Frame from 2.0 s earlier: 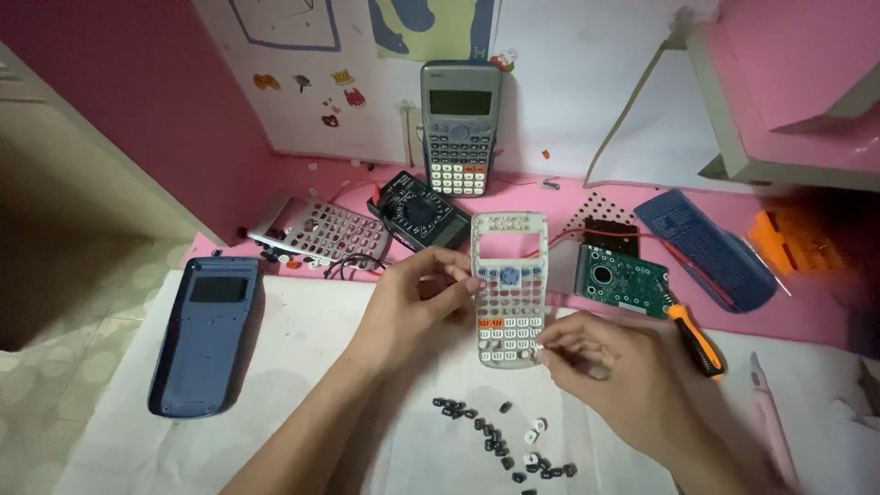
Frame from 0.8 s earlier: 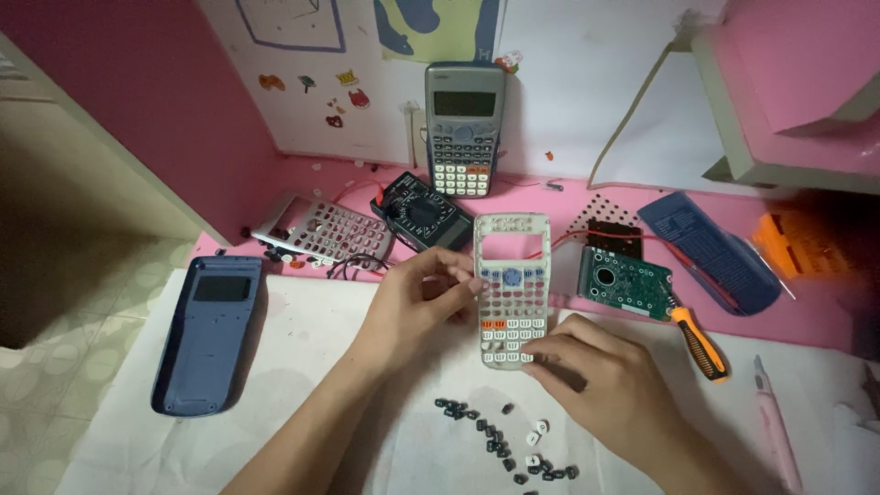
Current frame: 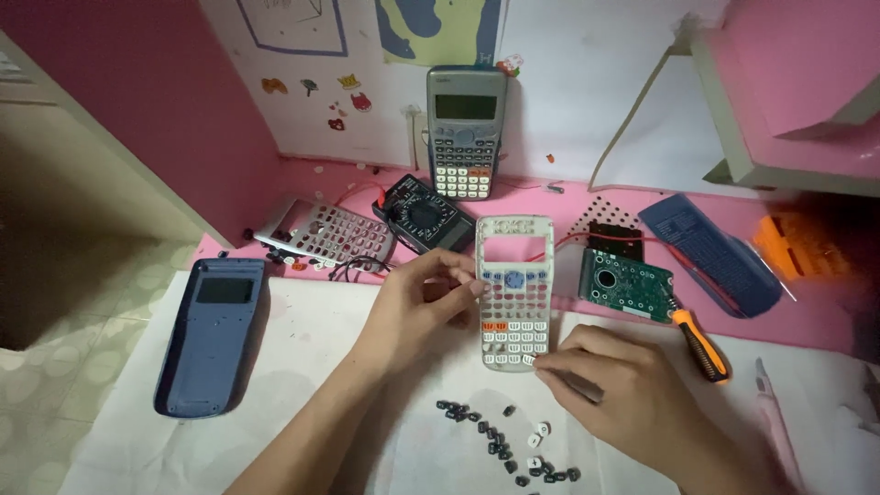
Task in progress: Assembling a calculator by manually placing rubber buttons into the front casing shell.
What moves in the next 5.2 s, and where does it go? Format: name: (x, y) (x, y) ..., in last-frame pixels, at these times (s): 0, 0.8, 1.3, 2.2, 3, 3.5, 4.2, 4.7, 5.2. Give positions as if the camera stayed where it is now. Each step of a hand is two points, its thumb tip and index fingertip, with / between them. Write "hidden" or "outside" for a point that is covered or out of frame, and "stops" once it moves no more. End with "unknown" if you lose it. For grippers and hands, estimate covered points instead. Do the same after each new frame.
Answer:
white calculator button: (543, 429) (543, 429) (543, 429) (549, 383) (554, 353) (546, 359) stops
right hand: (541, 370)/(537, 364) (531, 379)/(522, 369) (535, 376)/(529, 368) (551, 392)/(551, 385) (556, 365)/(557, 349) (543, 364)/(550, 358) (548, 365)/(546, 357) (545, 363)/(553, 357) (546, 356)/(553, 356)

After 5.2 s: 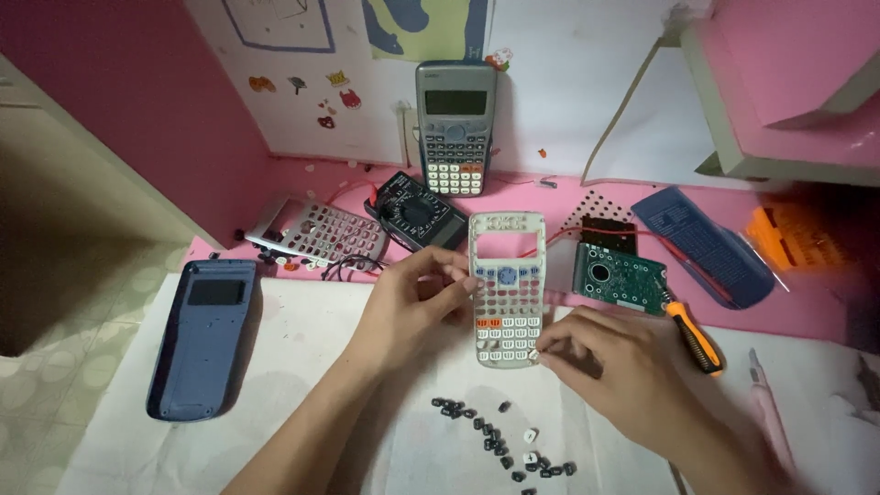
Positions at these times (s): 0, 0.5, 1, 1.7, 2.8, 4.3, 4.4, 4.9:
white calculator button: (529, 435) (529, 435) (529, 435) (522, 415) (498, 349) (493, 346) (493, 346) hidden
right hand: (539, 352)/(546, 351) (546, 358)/(544, 357) (540, 363)/(547, 366) (519, 420)/(520, 421) (514, 361)/(505, 349) (517, 406)/(518, 406) (528, 445)/(527, 442) (523, 457)/(508, 465)

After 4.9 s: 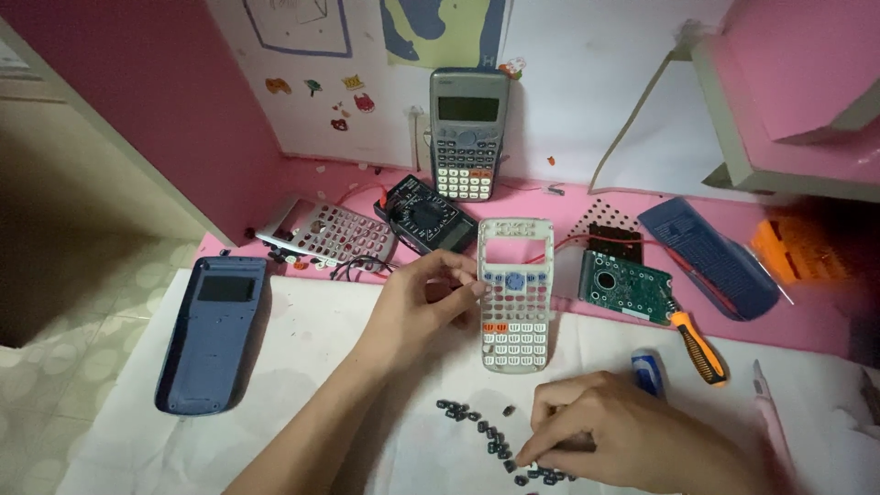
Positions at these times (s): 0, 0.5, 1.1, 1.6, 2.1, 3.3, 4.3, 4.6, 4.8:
white calculator front casing shell: (516, 294) (515, 296) (516, 295) (526, 301) (527, 304) (488, 272) (507, 280) (514, 289) (516, 292)
white calculator button: (532, 465) (533, 467) (533, 361) (522, 360) (499, 364) (494, 361) (520, 349) (518, 354) (507, 359)
left hand: (481, 285)/(476, 283) (482, 286)/(482, 283) (484, 289)/(482, 281) (490, 292)/(489, 288) (489, 298)/(489, 294) (448, 268)/(457, 259) (470, 281)/(472, 269) (480, 285)/(480, 279) (483, 287)/(481, 281)
right hand: (528, 461)/(513, 468) (532, 464)/(515, 468) (542, 369)/(532, 358) (533, 368)/(527, 352) (505, 366)/(499, 359) (536, 348)/(533, 333) (532, 355)/(513, 344) (527, 363)/(521, 346) (505, 366)/(508, 352)

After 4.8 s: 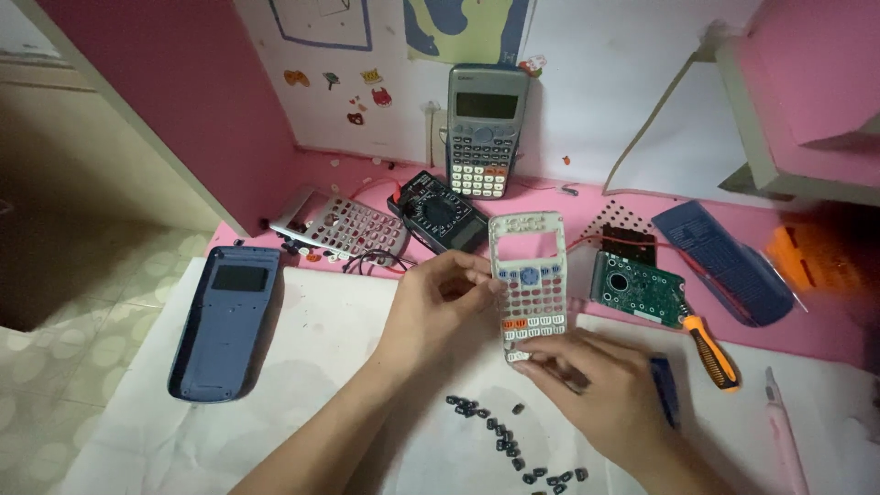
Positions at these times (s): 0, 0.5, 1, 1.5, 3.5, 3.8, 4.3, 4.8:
white calculator front casing shell: (531, 289) (533, 290) (533, 292) (534, 294) (538, 302) stops
blue-handled screwdriver: (671, 410) (671, 410) (671, 410) (671, 410) (671, 410) (665, 439) (755, 454) (759, 453)
left hand: (497, 283)/(495, 278) (500, 283)/(500, 279) (501, 286)/(498, 281) (499, 286)/(499, 281) (506, 300)/(505, 281) (509, 294)/(506, 290) (508, 298)/(504, 295) (502, 295)/(500, 296)
right hand: (517, 362)/(521, 349) (508, 356)/(516, 345) (520, 359)/(523, 358) (516, 360)/(516, 358) outside (652, 448)/(694, 452) (741, 464)/(770, 467) (561, 405)/(577, 379)

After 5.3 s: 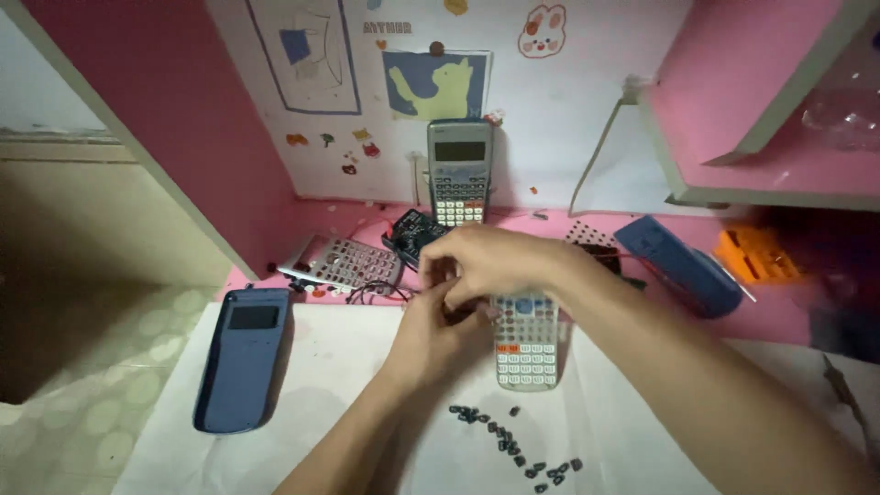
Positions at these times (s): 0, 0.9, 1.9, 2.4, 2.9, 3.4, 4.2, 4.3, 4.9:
right hand: (447, 311)/(427, 292) (446, 297)/(434, 276) (535, 342)/(540, 345) (522, 373)/(523, 374) (507, 393)/(510, 393) (507, 393)/(510, 390) (468, 424)/(459, 406) (468, 424)/(459, 404) (473, 403)/(462, 400)

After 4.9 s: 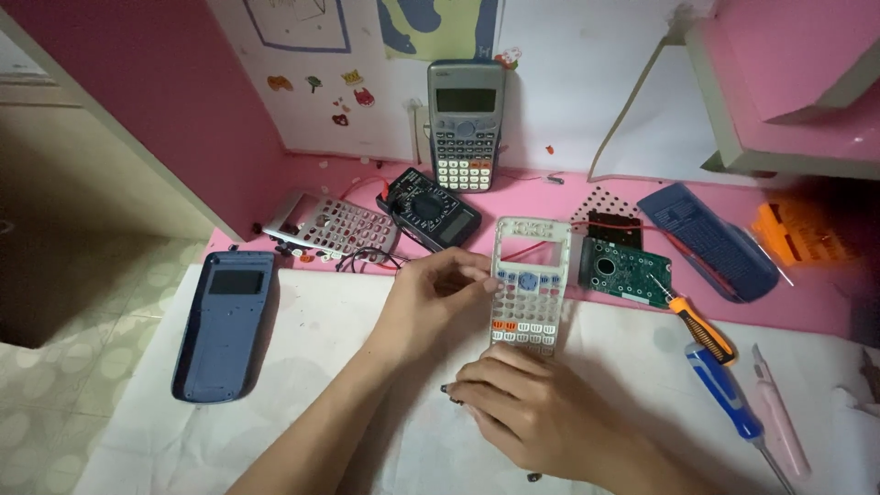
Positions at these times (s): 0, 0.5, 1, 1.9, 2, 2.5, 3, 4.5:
small black calculator button: hidden hidden hidden (480, 368) (511, 332) (578, 282) (567, 286) (566, 287)
right hand: (464, 399)/(452, 394) (454, 397)/(452, 391) (452, 399)/(451, 397) (488, 375)/(482, 368) (520, 351)/(516, 330) (580, 291)/(592, 283) (574, 291)/(575, 274) (568, 297)/(570, 282)

